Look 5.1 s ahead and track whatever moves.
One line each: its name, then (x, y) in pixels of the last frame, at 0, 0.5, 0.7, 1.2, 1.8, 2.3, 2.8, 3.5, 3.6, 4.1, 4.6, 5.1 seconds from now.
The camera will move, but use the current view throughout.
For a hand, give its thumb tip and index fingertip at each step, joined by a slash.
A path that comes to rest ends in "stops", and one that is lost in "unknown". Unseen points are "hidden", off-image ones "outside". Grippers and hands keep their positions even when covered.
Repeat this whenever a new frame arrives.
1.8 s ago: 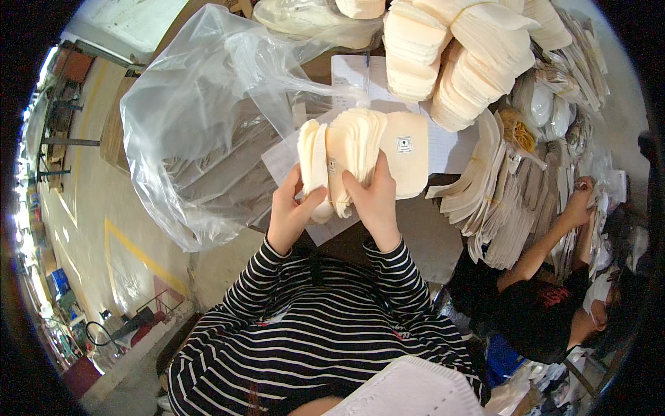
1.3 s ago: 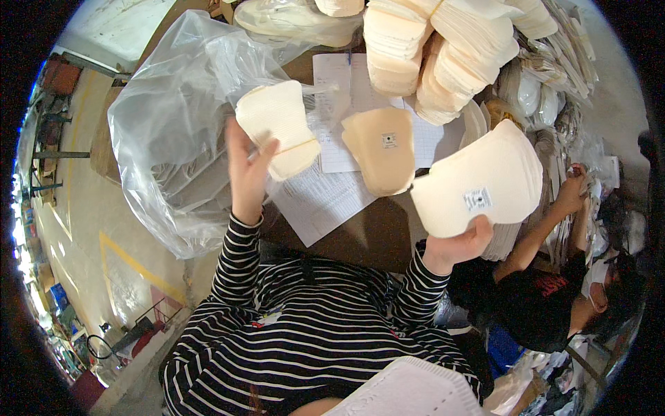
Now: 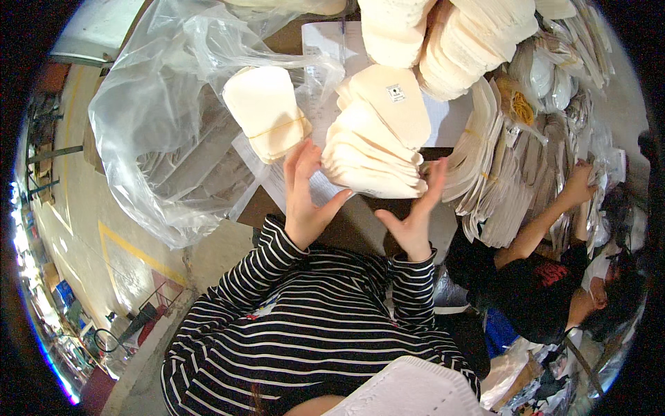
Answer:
thick loose stack of cream shoe tongues: (372, 161) (373, 157) (372, 168) (357, 199) (360, 191) (359, 196) (355, 197) (341, 197) (341, 201) (341, 211) (339, 215) (364, 163)
left hand: (349, 192)/(325, 143) (343, 189)/(332, 158) (343, 187)/(333, 156) (341, 208)/(342, 177) (329, 190)/(328, 171) (333, 199)/(334, 171) (335, 202)/(333, 168) (329, 198)/(332, 175) (329, 205)/(334, 178) (321, 211)/(326, 197) (309, 210)/(301, 183) (346, 171)/(331, 131)
right hand: (375, 207)/(437, 166) (387, 194)/(412, 174) (389, 200)/(412, 183) (378, 214)/(384, 195) (402, 214)/(412, 196) (397, 209)/(393, 198) (394, 210)/(383, 194) (362, 215)/(364, 187) (365, 220)/(362, 192) (372, 224)/(367, 205) (377, 219)/(382, 200) (387, 194)/(400, 166)

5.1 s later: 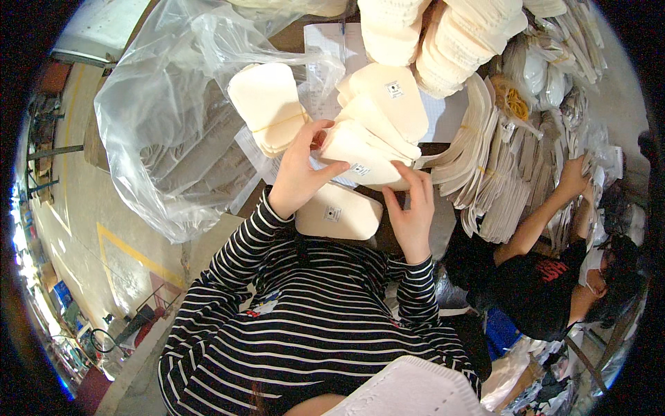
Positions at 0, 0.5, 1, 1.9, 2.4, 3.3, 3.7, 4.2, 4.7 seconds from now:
thick loose stack of cream shoe tongues: (364, 158) (352, 183) (349, 160) (352, 165) (362, 181) (368, 143) (351, 165) (355, 166) (348, 161)
left hand: (346, 165)/(332, 127) (351, 190)/(351, 142) (335, 176)/(328, 135) (337, 181)/(341, 139) (324, 183)/(329, 152) (352, 148)/(336, 103) (342, 188)/(345, 134) (334, 170)/(338, 140) (339, 167)/(342, 138)
right hand: (387, 189)/(399, 161) (369, 197)/(375, 163) (380, 190)/(376, 161) (383, 189)/(386, 150) (394, 202)/(410, 171) (392, 175)/(411, 149) (380, 201)/(378, 173) (382, 187)/(403, 148) (382, 186)/(381, 152)

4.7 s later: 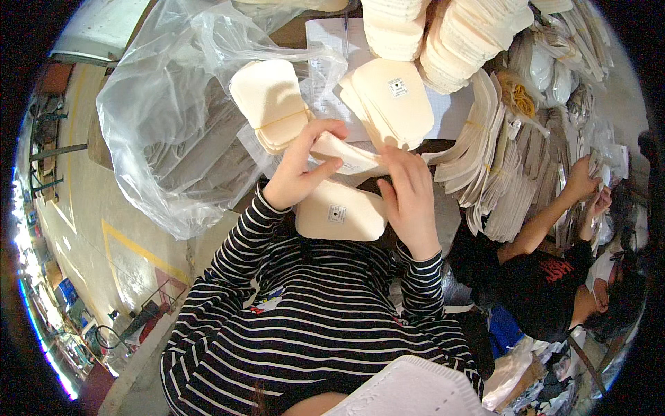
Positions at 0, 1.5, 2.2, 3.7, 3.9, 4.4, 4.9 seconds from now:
thick loose stack of cream shoe tongues: (350, 158) (338, 218) stops
left hand: (341, 164)/(344, 135) (328, 247)/(338, 188) (310, 192)/(310, 155) (333, 174)/(336, 127) (330, 175)/(340, 139) (317, 158)/(325, 137) (314, 215)/(306, 175)
right hand: (385, 183)/(384, 148) (358, 245)/(353, 197) (401, 126)/(425, 104) (380, 179)/(370, 148) (381, 179)/(374, 146) (384, 177)/(376, 147) (385, 221)/(383, 193)

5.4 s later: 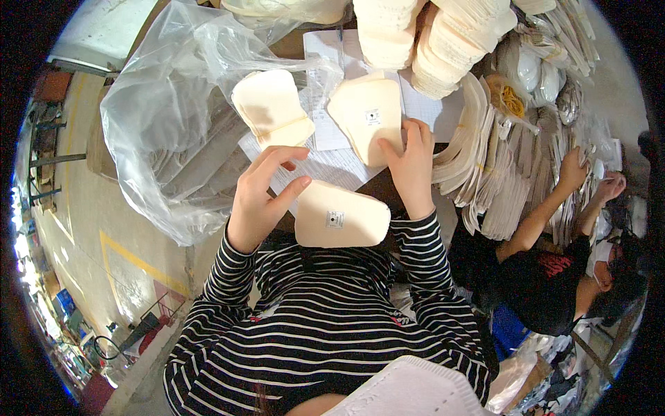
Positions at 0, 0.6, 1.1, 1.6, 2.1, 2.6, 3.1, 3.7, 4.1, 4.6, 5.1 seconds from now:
left hand: (306, 179)/(302, 152) (337, 150)/(331, 126) (316, 153)/(320, 142) (326, 153)/(327, 141) (325, 152)/(328, 138) (338, 150)/(338, 137) (331, 158)/(335, 139) (322, 172)/(329, 143) (310, 173)/(317, 148) (315, 229)/(295, 180) (322, 252)/(325, 190)
right hand: (389, 139)/(404, 124) (393, 160)/(394, 136) (381, 170)/(382, 152) (378, 169)/(381, 152) (376, 164)/(381, 157) (375, 164)/(378, 149) (381, 178)/(371, 161) (378, 179)/(374, 152) (395, 186)/(387, 163) (373, 223)/(378, 191) (370, 255)/(373, 194)

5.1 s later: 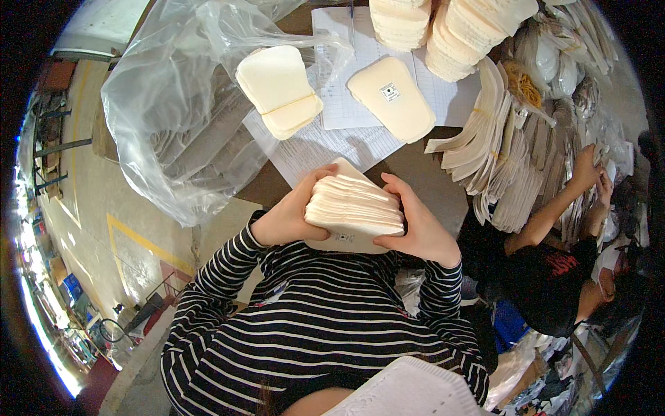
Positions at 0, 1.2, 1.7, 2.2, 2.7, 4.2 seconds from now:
thick loose stack of cream shoe tongues: (353, 208) (370, 151) (340, 66) (332, 80) (331, 80) (344, 83)
left hand: (328, 235)/(334, 171) (296, 149)/(293, 112) (302, 93)/(341, 65) (305, 59)/(351, 44) (307, 62)/(352, 48) (318, 61)/(361, 52)
right hand: (377, 241)/(384, 177) (375, 183)/(405, 142) (333, 118)/(393, 53) (376, 91)/(381, 69) stops

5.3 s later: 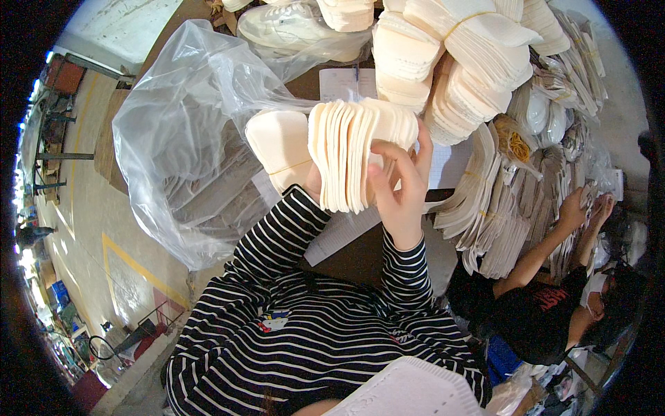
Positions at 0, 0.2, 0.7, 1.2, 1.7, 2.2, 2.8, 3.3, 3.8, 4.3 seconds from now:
thick loose stack of cream shoe tongues: (355, 152) (355, 152) (358, 149) (361, 149) (364, 148) (365, 148) (366, 140) (388, 143) (298, 170) (345, 171)
left hand: (325, 124)/(363, 115) (324, 124)/(362, 115) (329, 135)/(365, 129) (334, 136)/(370, 131) (339, 135)/(375, 132) (335, 131)/(375, 125) (342, 137)/(372, 135) (349, 156)/(374, 150) (286, 189)/(306, 163) (362, 228)/(332, 174)
right hand: (373, 165)/(378, 147) (369, 165)/(378, 147) (374, 166)/(385, 147) (364, 168)/(373, 157) (364, 168)/(374, 161) (363, 170)/(370, 162) (362, 169)/(369, 155) (394, 173)/(412, 144) (416, 172)/(435, 146) (353, 214)/(380, 177)

